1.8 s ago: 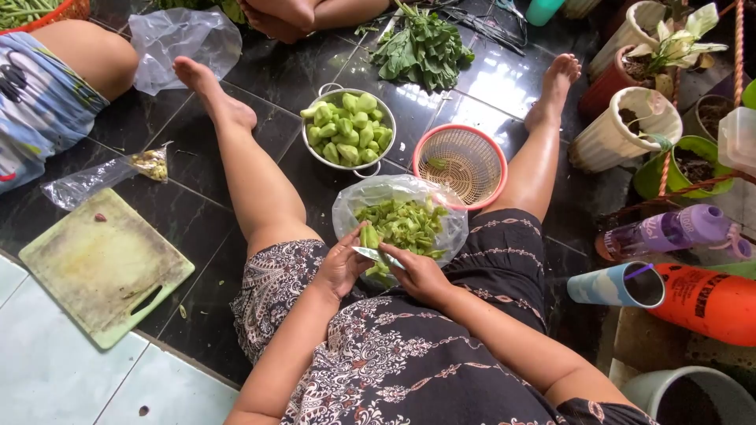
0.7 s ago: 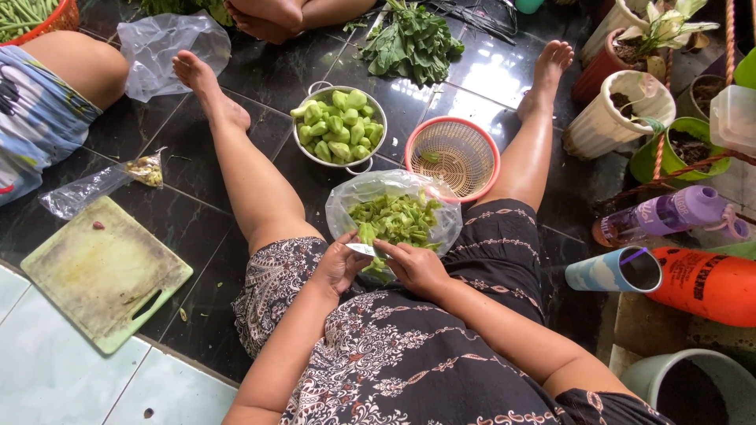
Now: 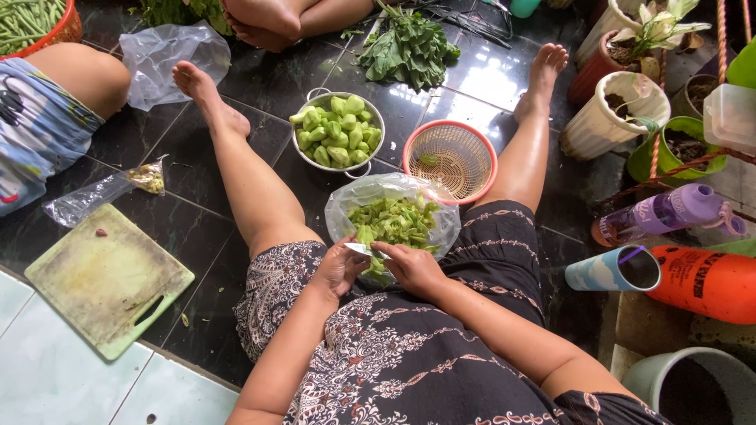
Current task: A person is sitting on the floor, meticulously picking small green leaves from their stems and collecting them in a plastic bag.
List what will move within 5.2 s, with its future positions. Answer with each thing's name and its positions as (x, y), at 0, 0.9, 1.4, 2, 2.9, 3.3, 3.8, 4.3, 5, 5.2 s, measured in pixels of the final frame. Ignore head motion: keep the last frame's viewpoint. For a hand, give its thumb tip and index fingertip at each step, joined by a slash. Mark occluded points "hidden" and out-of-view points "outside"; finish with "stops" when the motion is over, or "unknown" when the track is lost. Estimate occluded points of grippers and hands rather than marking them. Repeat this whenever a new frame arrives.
small kitchen knife: (372, 253) (378, 244) (395, 243) (398, 237) (375, 249) (373, 249) (373, 248) (377, 239) (378, 247) (373, 253)
green chayote piece: (365, 237) (371, 251) (377, 247) (367, 236) (363, 234) (361, 234) (363, 237) (370, 250) (363, 236) (363, 237)
right hand: (385, 261)/(374, 242) (390, 255)/(379, 233) (396, 240)/(386, 226) (403, 237)/(397, 226) (387, 259)/(373, 234) (385, 261)/(371, 237) (384, 260)/(372, 237) (389, 252)/(377, 230) (387, 259)/(377, 231) (385, 262)/(371, 235)

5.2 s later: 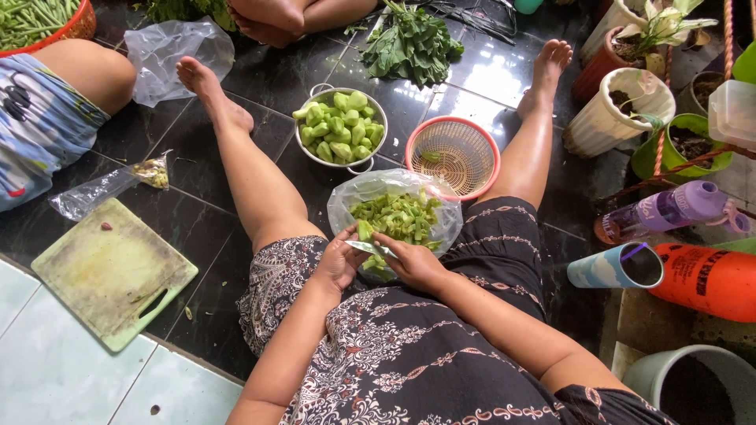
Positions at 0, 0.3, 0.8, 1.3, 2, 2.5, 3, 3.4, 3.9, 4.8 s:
small kitchen knife: (374, 249) (375, 245) (374, 244) (372, 246) (376, 239) (380, 232) (413, 235) (410, 236) (369, 250) (370, 246)
green chayote piece: (365, 233) (366, 232) (364, 231) (363, 232) (369, 242) (376, 249) (360, 234) stops
left hand: (357, 235)/(360, 222) (357, 236)/(361, 226) (359, 239)/(359, 225) (359, 241)/(361, 218) (362, 244)/(367, 220) (369, 248)/(376, 233) (356, 236)/(357, 218) (347, 230)/(354, 219) (351, 231)/(353, 225) (356, 233)/(353, 234)
right hand: (386, 257)/(373, 231) (388, 255)/(373, 230) (385, 256)/(372, 231) (385, 257)/(372, 233) (389, 252)/(375, 228) (392, 245)/(381, 222) (415, 223)/(411, 209) (413, 224)/(408, 217) (381, 257)/(367, 230) (381, 256)/(366, 233)

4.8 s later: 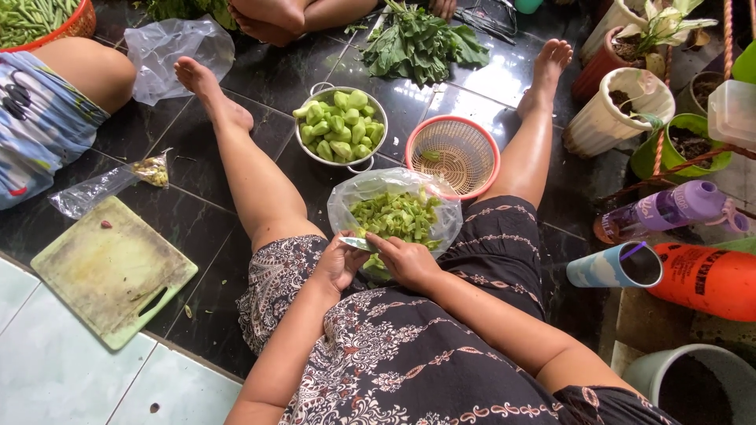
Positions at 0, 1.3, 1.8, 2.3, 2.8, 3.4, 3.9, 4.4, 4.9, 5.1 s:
small kitchen knife: (370, 246) (369, 244) (372, 240) (373, 238) (401, 233) (370, 249) (367, 246) stops
left hand: (356, 232)/(352, 233) (361, 240)/(357, 215) (360, 244)/(359, 218) (362, 243)/(363, 218) (362, 243)/(367, 220) (344, 229)/(350, 224) (343, 227)/(349, 224) (348, 231)/(352, 223) (350, 234)/(351, 217) (351, 237)/(350, 215)
right hand: (381, 256)/(366, 233) (380, 256)/(367, 232) (383, 252)/(370, 229) (385, 251)/(372, 225) (397, 234)/(388, 214) (378, 259)/(365, 233) stops

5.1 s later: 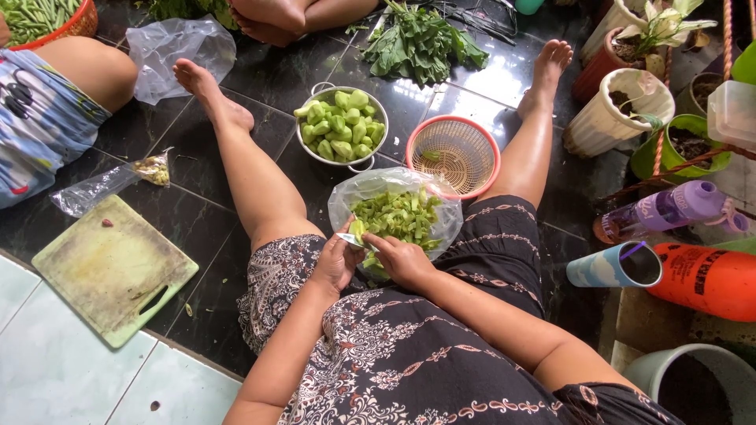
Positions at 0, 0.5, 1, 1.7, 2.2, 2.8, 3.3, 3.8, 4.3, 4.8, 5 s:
small kitchen knife: (366, 243) (366, 244) (369, 240) (372, 232) (397, 231) (370, 247) stops
green chayote piece: (357, 229) (358, 231) (363, 235) (366, 241) (351, 232) (354, 229) (356, 230) (356, 233) (357, 241) (358, 228) (358, 228)
right hand: (377, 255)/(362, 232) (378, 256)/(363, 231) (380, 252)/(367, 226) (386, 244)/(372, 222) (400, 229)/(395, 213) (379, 257)/(364, 232) stops

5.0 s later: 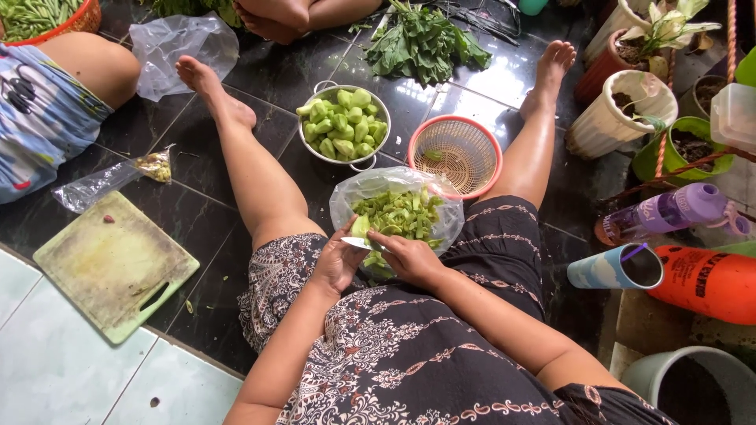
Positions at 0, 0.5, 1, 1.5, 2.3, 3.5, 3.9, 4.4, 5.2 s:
small kitchen knife: (371, 244) (371, 242) (374, 246) (376, 238) (410, 225) (373, 242) (374, 243) (375, 244) (378, 233)
green chayote piece: (360, 228) (360, 229) (363, 231) (366, 235) (372, 234) (361, 231) (361, 230) (361, 230) (372, 243)
left hand: (355, 234)/(355, 214) (359, 242)/(356, 217) (362, 243)/(359, 217) (361, 241)/(362, 218) (366, 238)/(369, 216) (360, 232)/(357, 224) (361, 236)/(358, 225) (362, 238)/(358, 219) (368, 243)/(367, 229)
right hand: (383, 253)/(368, 231) (385, 251)/(370, 229) (388, 254)/(371, 231) (389, 247)/(374, 225) (402, 224)/(395, 197) (384, 252)/(370, 229) (383, 254)/(370, 230) (385, 255)/(371, 232) (392, 248)/(378, 225)

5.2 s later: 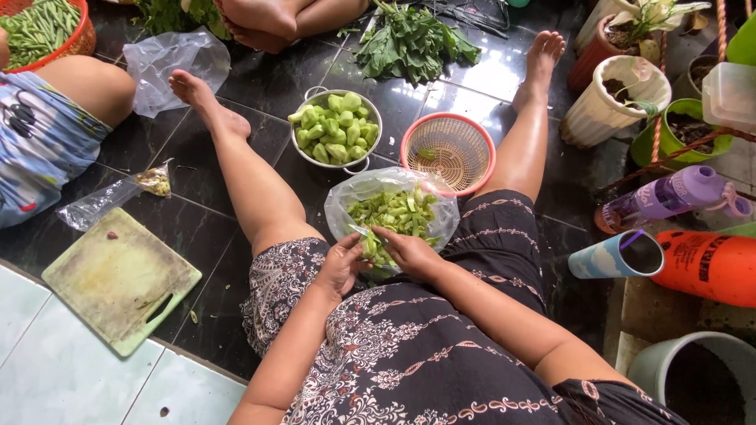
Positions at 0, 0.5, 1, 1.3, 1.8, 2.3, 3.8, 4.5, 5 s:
small kitchen knife: (373, 234) (412, 226) (369, 250) (367, 251) (366, 245) (373, 242) (390, 221) (366, 245) (366, 237)
green chayote piece: (369, 244) (365, 237) (356, 235) stops
left hand: (364, 244)/(363, 231) (360, 241)/(363, 225) (349, 235)/(353, 229) (351, 234)/(353, 234) (352, 235)/(351, 234) (356, 236)/(357, 224) (350, 233)/(357, 224) (353, 241)/(350, 223) (356, 241)/(352, 220)
right hand: (388, 248)/(373, 226) (404, 227)/(396, 206) (381, 258)/(365, 235) (379, 259)/(362, 235) (378, 253)/(361, 234) (385, 252)/(371, 228) (396, 232)/(382, 208) (381, 254)/(364, 232) (378, 248)/(365, 230)

